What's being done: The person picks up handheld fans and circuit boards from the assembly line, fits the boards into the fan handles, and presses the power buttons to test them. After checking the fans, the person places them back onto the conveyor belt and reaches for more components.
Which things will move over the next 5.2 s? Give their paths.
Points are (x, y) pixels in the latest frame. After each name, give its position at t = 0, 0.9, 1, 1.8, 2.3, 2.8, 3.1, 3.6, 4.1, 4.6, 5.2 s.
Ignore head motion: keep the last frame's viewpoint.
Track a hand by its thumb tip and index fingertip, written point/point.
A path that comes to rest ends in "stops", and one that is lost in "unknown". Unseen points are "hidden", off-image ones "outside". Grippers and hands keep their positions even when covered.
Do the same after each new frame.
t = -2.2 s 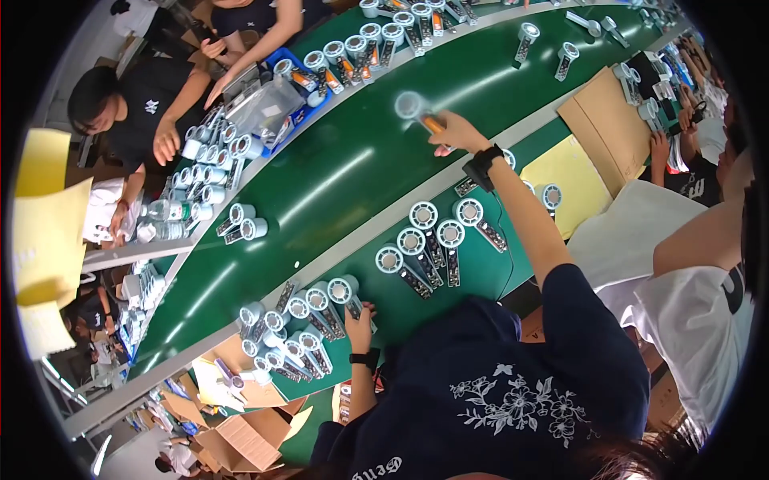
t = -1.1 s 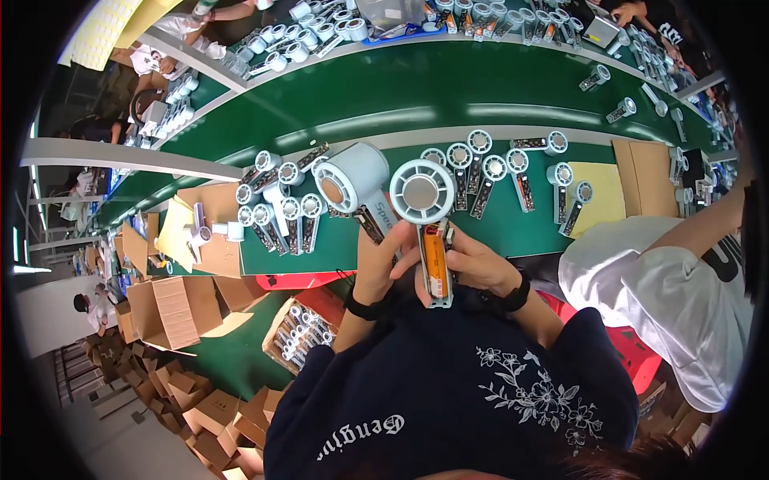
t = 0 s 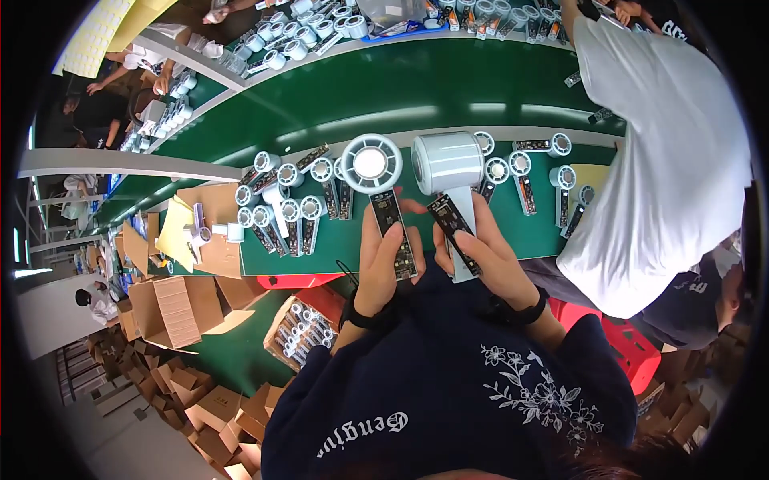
light blue handheld fan with loose circuit board: (453, 196) hidden hidden (455, 182) (453, 179) (450, 176) (450, 174) (449, 171) (448, 167) stops
light blue handheld fan with circuit board: (381, 196) (390, 195) (387, 194) (391, 192) (388, 191) (386, 187) (384, 184) (382, 180) (379, 176) stops
left hand: (392, 226)/(396, 191) (408, 230)/(413, 200) (408, 229)/(414, 202) (414, 228)/(416, 203) (411, 225)/(410, 196) unknown

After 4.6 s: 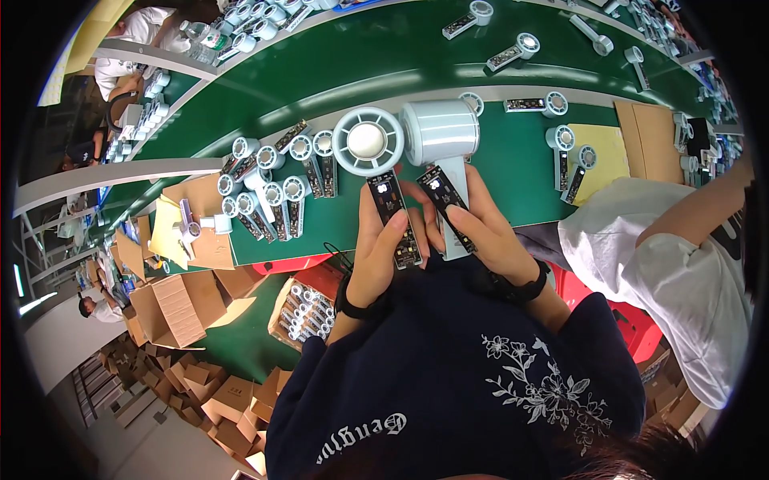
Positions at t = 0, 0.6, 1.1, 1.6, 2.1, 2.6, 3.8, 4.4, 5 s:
light blue handheld fan with loose circuit board: (446, 164) (448, 162) (444, 160) (446, 155) (451, 156) (455, 155) (502, 143) (481, 122) (429, 87)
light blue handheld fan with circuit board: (379, 174) (379, 174) (371, 176) (373, 171) (378, 171) hidden (512, 150) (504, 149) (504, 149)
light blue handheld fan with circuit board: (517, 50) (517, 50) (517, 50) (517, 50) (517, 50) (517, 50) (517, 50) (385, 54) (359, 51)
left hand: (401, 211)/(398, 165) (397, 209)/(399, 164) (377, 196)/(391, 162) (381, 191)/(394, 158) (384, 191)/(398, 161) unknown
right hand: (451, 211)/(435, 164) (456, 202)/(438, 163) (451, 203)/(433, 157) (452, 199)/(435, 151) (454, 202)/(439, 155) (459, 200)/(443, 155) (502, 188)/(487, 141) (480, 160)/(469, 127) (423, 105)/(426, 101)

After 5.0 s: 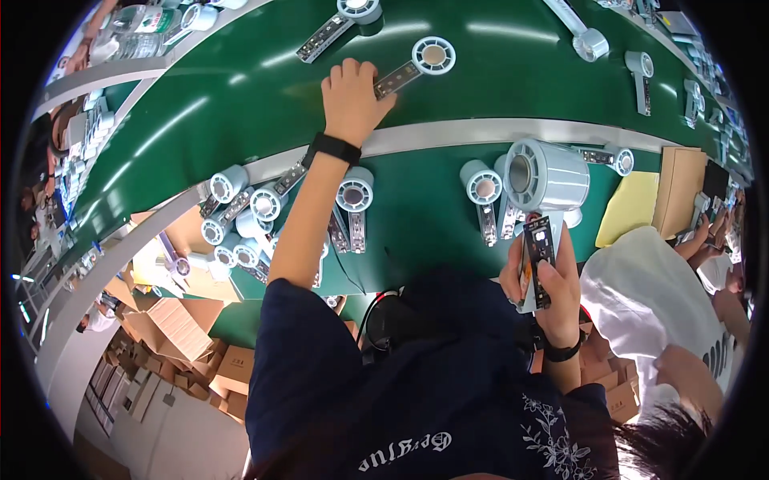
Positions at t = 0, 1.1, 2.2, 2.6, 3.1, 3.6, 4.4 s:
light blue handheld fan with loose circuit board: (543, 210) (494, 218) (544, 308) (569, 307) (558, 316) (574, 271) (589, 194)
light blue handheld fan with circuit board: (415, 67) (331, 41) (411, 231) stops
light blue handheld fan with circuit board: (341, 22) (300, 26) (388, 210) (382, 216) stops
light blue handheld fan with circuit board: (579, 31) (579, 31) (579, 31) (579, 31) (579, 31) (579, 31) (397, 17)
left hand: (392, 98)/(377, 77) (330, 70)/(309, 61) (397, 250)/(390, 239) outside outside (431, 181)/(432, 156) (375, 15)/outside
right hand: (541, 264)/(529, 216) (486, 275)/(481, 214) (535, 352)/(530, 297) (554, 347)/(553, 299) (556, 346)/(552, 300) (568, 305)/(562, 261) (582, 227)/(580, 191)

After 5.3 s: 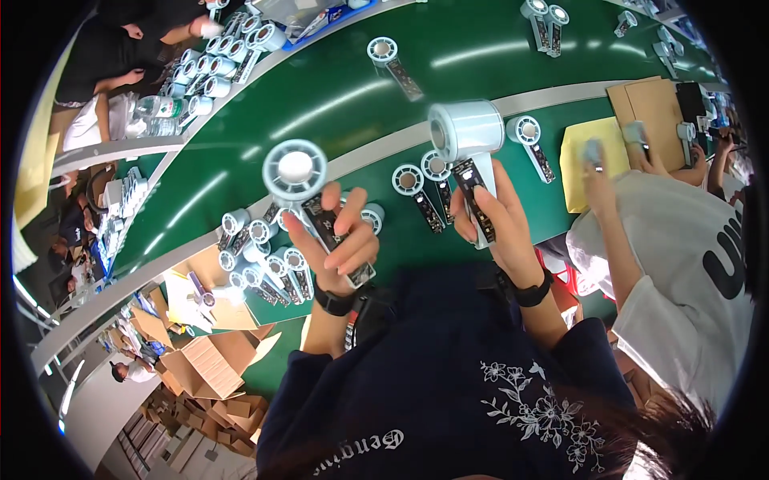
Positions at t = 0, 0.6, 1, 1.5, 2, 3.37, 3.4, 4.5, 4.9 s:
light blue handheld fan with loose circuit board: (471, 158) (502, 227) (528, 240) (536, 217) (524, 173) (468, 167) stops
light blue handheld fan with circuit board: (311, 202) (406, 394) (408, 228) (411, 206) (449, 171) (404, 160) (404, 160) (398, 197) (394, 187)
light blue handheld fan with circuit board: (392, 64) (392, 64) (392, 64) (392, 64) (392, 64) (392, 64) (392, 64) (357, 224) (363, 285)
left hand: (282, 208)/(333, 198) (350, 284)/(392, 280) (409, 206)/(403, 204) (419, 195)/(415, 179) (452, 177)/(441, 159) (304, 148)/(283, 142) (300, 143)/(280, 138) (365, 261)/(342, 243) (366, 297)/(353, 286)
right hand: (477, 189)/(463, 165) (504, 265)/(495, 229) (518, 292)/(521, 243) (546, 263)/(526, 218) (533, 204)/(510, 178) (507, 147)/(512, 124) (500, 144)/(504, 122) (407, 215)/(418, 204) (395, 209)/(407, 202)

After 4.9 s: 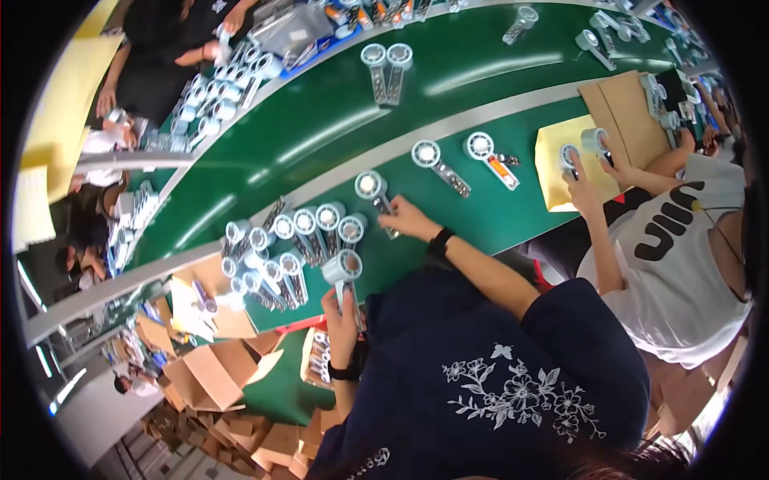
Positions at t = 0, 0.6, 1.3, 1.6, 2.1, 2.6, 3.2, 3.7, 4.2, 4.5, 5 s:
light blue handheld fan with loose circuit board: (437, 166) (437, 166) (437, 166) (437, 166) (437, 166) (465, 161) (507, 148) stops
light blue handheld fan with circuit board: (377, 198) (438, 202) (462, 211) (452, 208) (456, 212) (465, 198) (477, 151) (452, 178) (398, 191) stops
light blue handheld fan with circuit board: (344, 280) (334, 276) (384, 222) (374, 216) (396, 241) (382, 234) stops
light blue handheld fan with circuit board: (521, 23) (521, 23) (521, 23) (521, 23) (521, 23) (521, 23) (521, 23) (521, 23) (453, 40) (432, 68) (344, 251)
light blue handheld fan with circuit board: (592, 47) (592, 47) (592, 47) (592, 47) (592, 47) (592, 47) (592, 47) (592, 47) (592, 47) (592, 47) (499, 61)
left hand: (350, 296)/(339, 288) (319, 287)/(328, 283) (370, 229)/(376, 230) (376, 228)/(375, 225) (400, 225)/(382, 201) (462, 171)/(457, 128) (497, 159)/(488, 115) (419, 76)/(406, 62) (406, 80)/(395, 81) (366, 158)/(360, 160) (373, 273)/(376, 275)
right hand: (379, 218)/(391, 213) (445, 234)/(446, 210) (473, 240)/(462, 216) (463, 236)/(454, 212) (469, 245)/(460, 215) (476, 231)/(469, 206) (484, 176)/(478, 162) (455, 194)/(458, 184) (413, 210)/(420, 205) (469, 140)/(468, 131) (506, 73)/(512, 63)

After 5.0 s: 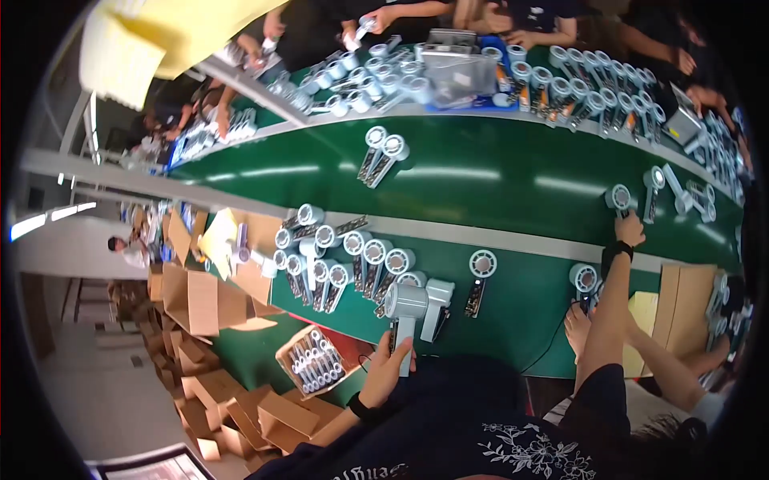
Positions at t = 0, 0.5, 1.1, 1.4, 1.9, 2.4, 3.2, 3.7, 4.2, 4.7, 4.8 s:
light blue handheld fan with circuit board: (406, 317) (360, 363) (323, 340) (288, 316) (293, 277) (288, 270) (284, 280) (284, 280) (284, 280) hidden hidden
light blue handheld fan with circuit board: (620, 205) (539, 256) (474, 258) (477, 255) (486, 253) (473, 257) (476, 269) stops
left hand: (411, 338)/(411, 339) (382, 369)/(384, 366) (344, 340)/(346, 340) (314, 315)/(314, 317) (321, 276)/(315, 275) (310, 266)/(309, 267) (304, 273)/(303, 275) (332, 288)/(332, 281) (515, 317)/(518, 305) (549, 211)/(537, 196) (546, 198)/(532, 182)
right hand: (619, 219)/(628, 213) (533, 250)/(537, 246) (478, 265)/(490, 250) (487, 263)/(499, 249) (500, 263)/(513, 254) (494, 272)/(504, 264) (519, 285)/(522, 283) (564, 277)/(588, 275) (563, 274)/(583, 261) (615, 188)/(632, 183) (598, 181)/(616, 178)

